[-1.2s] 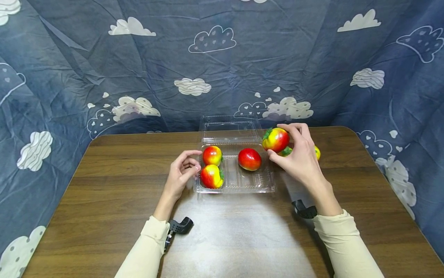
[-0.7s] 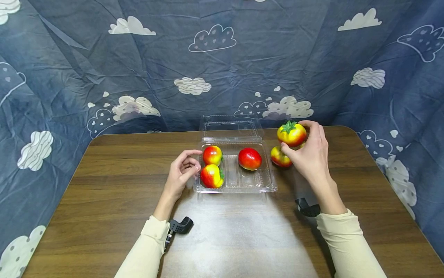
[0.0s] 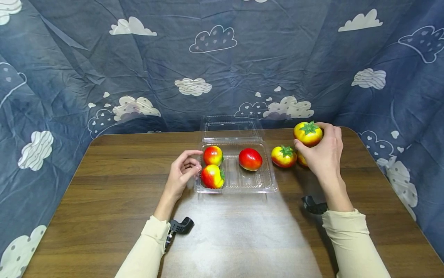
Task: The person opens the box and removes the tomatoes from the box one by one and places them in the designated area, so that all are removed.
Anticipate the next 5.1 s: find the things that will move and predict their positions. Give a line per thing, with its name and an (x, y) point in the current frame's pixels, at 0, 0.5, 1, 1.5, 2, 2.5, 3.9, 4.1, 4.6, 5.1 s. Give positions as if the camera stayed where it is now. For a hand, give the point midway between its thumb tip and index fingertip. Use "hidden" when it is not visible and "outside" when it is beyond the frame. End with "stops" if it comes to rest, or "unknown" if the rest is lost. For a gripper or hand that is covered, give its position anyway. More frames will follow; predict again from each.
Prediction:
red and yellow tomato: (308, 134) (320, 133) (335, 135) (339, 141) (338, 148) (338, 150) stops
right hand: (311, 133) (323, 131) (338, 134) (343, 138) (342, 146) (342, 147) (318, 130) (307, 132) (285, 136) (267, 146)

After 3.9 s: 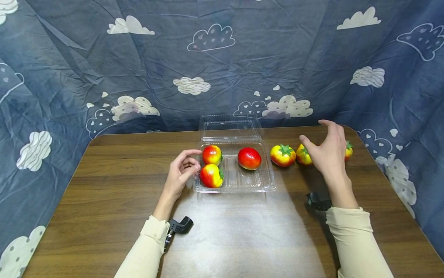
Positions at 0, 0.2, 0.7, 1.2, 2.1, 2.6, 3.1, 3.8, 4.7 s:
red and yellow tomato: (249, 158) (249, 158) (249, 158) (249, 158) (249, 158) (248, 159) (248, 155) (251, 153) (261, 149)
right hand: (316, 129) (306, 131) (284, 135) (266, 145) (255, 160) (256, 159) (257, 155) (257, 153) (262, 147)

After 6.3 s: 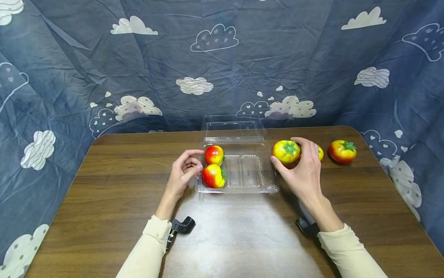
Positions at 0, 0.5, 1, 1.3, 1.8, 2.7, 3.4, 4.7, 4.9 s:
red and yellow tomato: (286, 151) (298, 163) (295, 172) (294, 175) stops
right hand: (289, 148) (300, 159) (296, 170) (296, 172) (295, 171) (297, 164) (280, 155) (222, 170) (221, 172)

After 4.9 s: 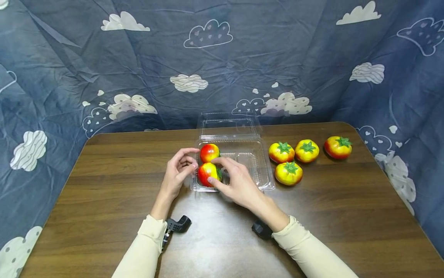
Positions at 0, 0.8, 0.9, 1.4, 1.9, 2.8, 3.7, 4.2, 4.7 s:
red and yellow tomato: (209, 175) (212, 173) (212, 172) (222, 160) (227, 157) (232, 160) (283, 158) (312, 158) (319, 164)
right hand: (217, 170) (219, 170) (219, 170) (229, 157) (232, 155) (234, 158) (285, 154) (312, 154) (319, 162)

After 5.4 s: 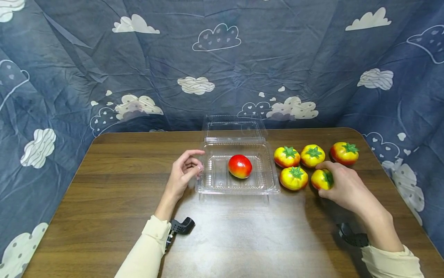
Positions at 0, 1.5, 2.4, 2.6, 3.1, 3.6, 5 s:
right hand: (322, 179) (328, 160) (301, 159) (295, 159) (274, 159) (254, 152) (244, 164)

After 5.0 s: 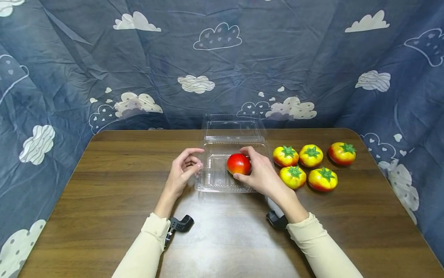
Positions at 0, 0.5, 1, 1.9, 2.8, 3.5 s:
red and yellow tomato: (239, 164) (242, 158) (244, 155) (246, 155) (248, 155) (271, 155)
right hand: (243, 163) (247, 156) (246, 154) (245, 153) (251, 154) (274, 152)

